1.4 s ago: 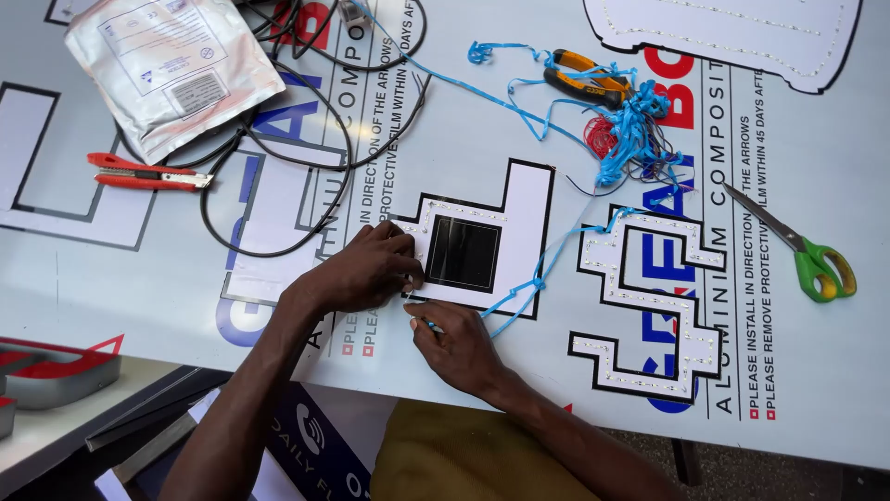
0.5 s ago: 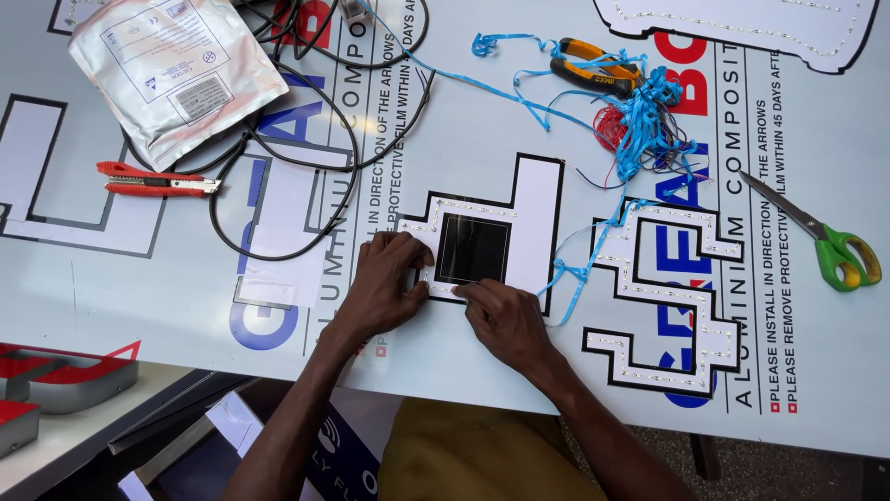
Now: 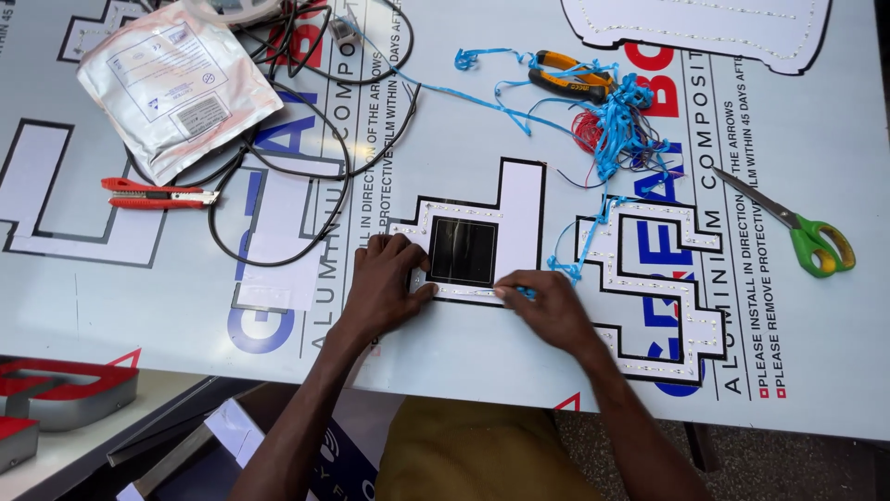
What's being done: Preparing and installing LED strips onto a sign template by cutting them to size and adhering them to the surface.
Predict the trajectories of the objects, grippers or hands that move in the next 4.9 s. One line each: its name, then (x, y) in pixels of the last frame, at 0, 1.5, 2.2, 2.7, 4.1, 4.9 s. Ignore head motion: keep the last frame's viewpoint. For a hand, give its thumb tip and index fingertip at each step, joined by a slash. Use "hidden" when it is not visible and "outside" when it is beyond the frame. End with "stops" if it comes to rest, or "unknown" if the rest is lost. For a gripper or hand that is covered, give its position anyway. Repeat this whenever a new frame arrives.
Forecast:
white LED strip: (470, 291) (506, 297) (519, 301) (518, 299) (509, 257) (590, 190)
tangle of blue backing tape: (620, 125) (620, 125) (620, 125) (620, 125) (620, 125) (635, 109)
left hand: (430, 290)/(424, 273) (501, 334)/(483, 296) (509, 336)/(503, 299) (495, 306)/(505, 304) (493, 309)/(506, 300) (545, 244)/(542, 235)
right hand: (504, 288)/(492, 288) (535, 298)/(540, 303) (537, 295)/(536, 300) (538, 298)/(534, 295) (521, 221)/(513, 223) (660, 86)/(670, 81)

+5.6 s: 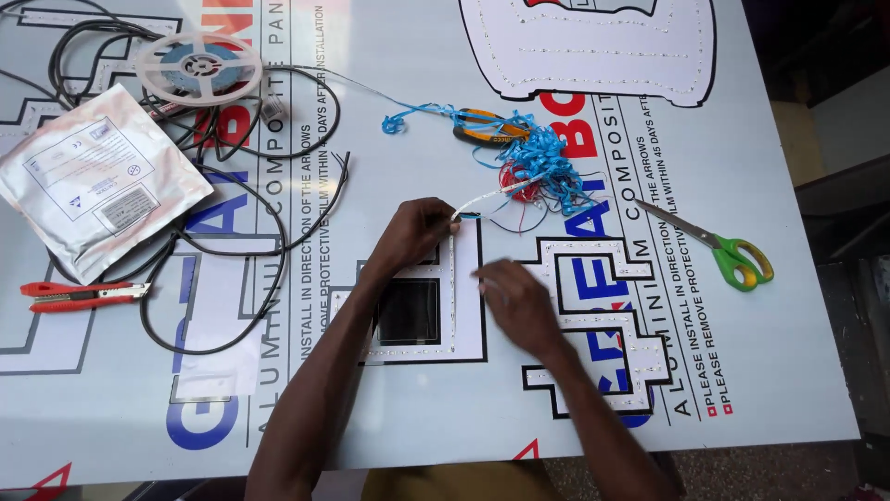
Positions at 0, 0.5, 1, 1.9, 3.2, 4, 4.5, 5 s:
white LED strip: (470, 206) (466, 211) (463, 211) (454, 200) (454, 215) (458, 218) (465, 215) (484, 217)
left hand: (454, 226)/(458, 221) (454, 224)/(454, 221) (454, 223)/(455, 222) (454, 201)/(450, 198) (452, 223)/(458, 197) (455, 225)/(453, 218) (451, 225)/(455, 224) (441, 228)/(453, 227)
right hand: (482, 283)/(472, 275) (471, 337)/(449, 322) (434, 334)/(446, 291) (425, 288)/(446, 246) (476, 214)/(465, 216) (483, 217)/(467, 218) (483, 224)/(471, 227) (551, 208)/(540, 206)

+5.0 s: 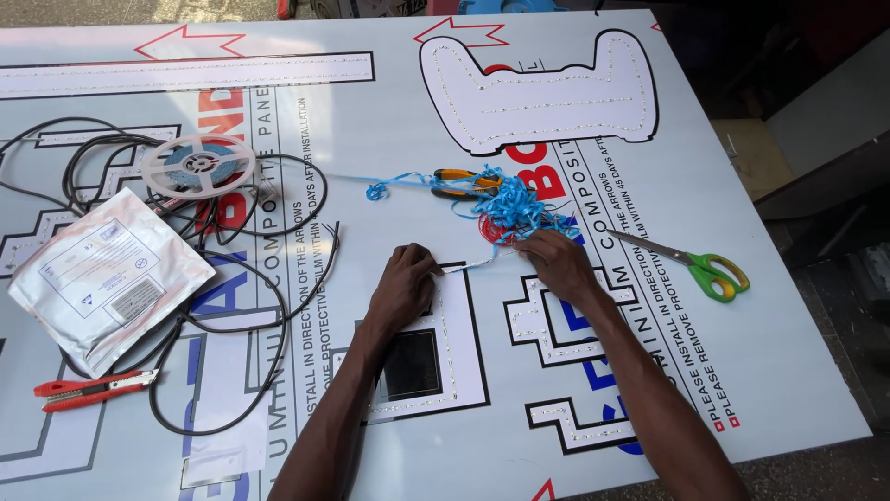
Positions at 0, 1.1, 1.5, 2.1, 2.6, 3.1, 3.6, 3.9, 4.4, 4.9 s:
white LED strip: (466, 266) (451, 271) (475, 267) (462, 273) (461, 266) (466, 272) (458, 281) stops
tangle of blue backing tape: (516, 206) (516, 206) (516, 213) (505, 230) stops
left hand: (427, 281)/(438, 279) (433, 278)/(438, 278) (435, 280)/(441, 278) (439, 285)/(447, 279) (452, 274)/(453, 274) (452, 272)/(451, 275) (450, 270)/(451, 275) (448, 271)/(453, 274) (453, 275)/(449, 276) (453, 279)/(449, 278)
right hand: (526, 250)/(516, 249) (470, 278)/(468, 241) (603, 231)/(605, 204) (485, 272)/(478, 271) (473, 261)/(462, 257) (485, 281)/(472, 267) (463, 300)/(460, 291) (459, 301)/(456, 290) (457, 301)/(455, 292) (459, 305)/(460, 306)

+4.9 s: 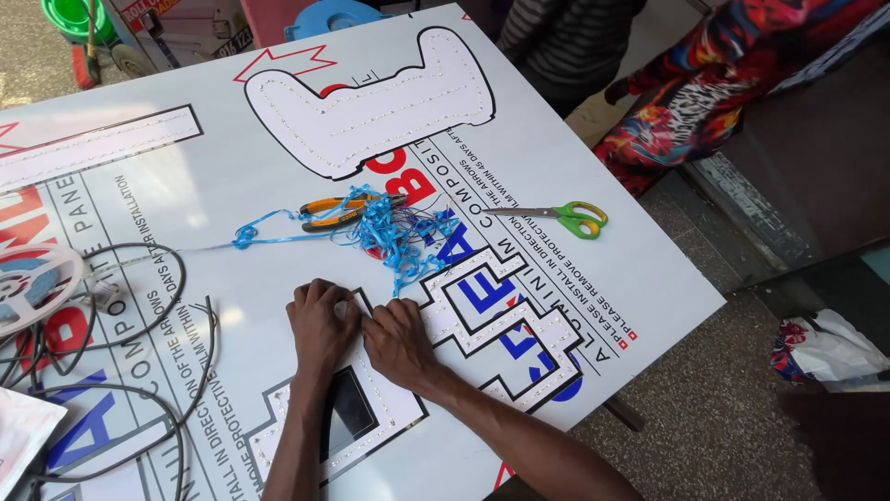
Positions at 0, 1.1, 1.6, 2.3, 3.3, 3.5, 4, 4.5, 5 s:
white LED strip: (362, 308) (366, 317) (366, 321) (377, 330) (393, 370) (401, 375) (423, 386) (414, 386) (394, 359)
tangle of blue backing tape: (388, 231) (388, 231) (388, 231) (388, 231) (388, 231) (388, 231) (388, 231) (390, 268) (404, 284)
left hand: (354, 305)/(351, 306) (348, 301)/(345, 300) (349, 303)/(349, 300) (352, 301)/(350, 291) (374, 380)/(381, 356) (401, 386)/(394, 367) (438, 400)/(414, 386) (446, 417)/(431, 402) (375, 346)/(361, 332)
right hand: (365, 329)/(367, 330) (384, 329)/(376, 318) (378, 348)/(372, 340) (402, 371)/(391, 359) (421, 399)/(402, 386) (421, 410)/(406, 387) (448, 398)/(433, 393) (386, 318)/(365, 289) (405, 313)/(402, 311)

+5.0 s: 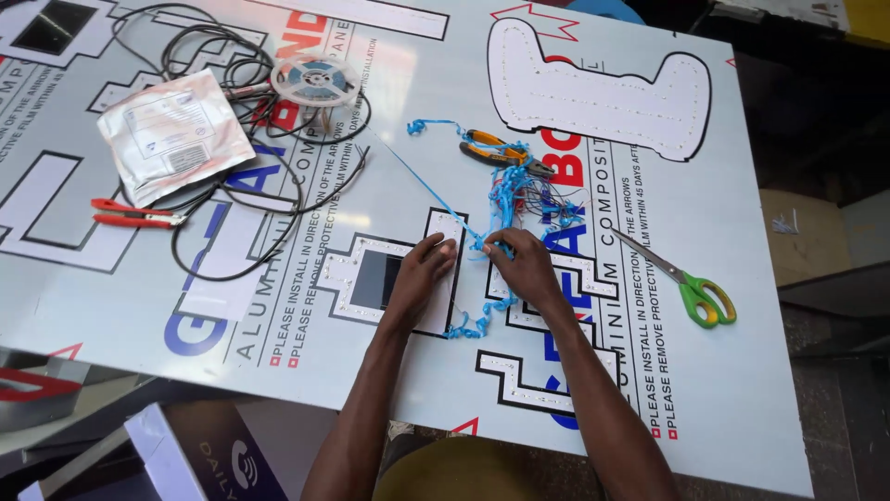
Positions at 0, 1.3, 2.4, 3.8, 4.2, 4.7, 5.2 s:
white LED strip: (452, 271) (453, 276) (442, 282) (444, 300) (443, 302) stops
tangle of blue backing tape: (501, 216) (504, 264) (486, 294) stops
left hand: (447, 248)/(444, 236) (448, 299)/(453, 295) (432, 308)/(434, 302) (434, 347)/(433, 343) (432, 347)/(429, 334) (430, 349)/(433, 340) (431, 348)/(433, 341)
right hand: (485, 244)/(484, 242) (462, 327)/(458, 329) (458, 267)/(443, 243) (473, 248)/(450, 240) (478, 280)/(452, 270) (477, 257)/(455, 236) (474, 276)/(445, 270)

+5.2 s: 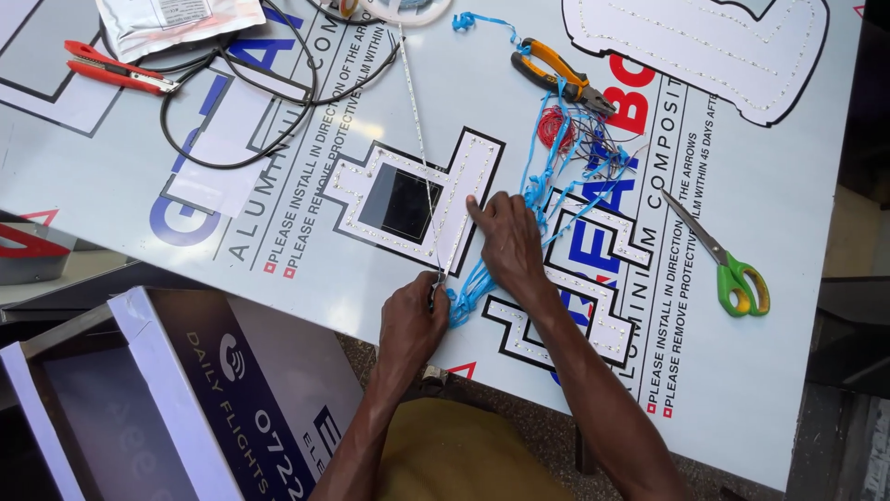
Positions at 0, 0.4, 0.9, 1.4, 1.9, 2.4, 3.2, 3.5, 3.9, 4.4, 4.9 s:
green-handled scissors: (725, 263) (725, 263) (725, 263) (698, 278) (582, 278) (520, 298) (519, 305) (536, 315) (538, 313) (537, 324) (543, 322)
white LED strip: (453, 248) (453, 254) (430, 247) (417, 245) (437, 246) (427, 240) (420, 239) (420, 247) (414, 245) (419, 247) (419, 240)
left hand: (437, 290)/(440, 282) (439, 287)/(441, 277) (438, 282)/(439, 269) (431, 261)/(425, 251) (436, 280)/(430, 258) (444, 269)/(437, 278) (440, 276)/(444, 267) (438, 270)/(443, 269) stops
right hand: (498, 221)/(467, 208) (489, 261)/(457, 244) (685, 272)/(705, 246) (684, 295)/(706, 296) (585, 310)/(574, 292) (530, 335)/(514, 324) (552, 314)/(532, 338) (574, 307)/(550, 323) (569, 315)/(560, 315) (571, 334)/(554, 356) (572, 330)/(558, 350)

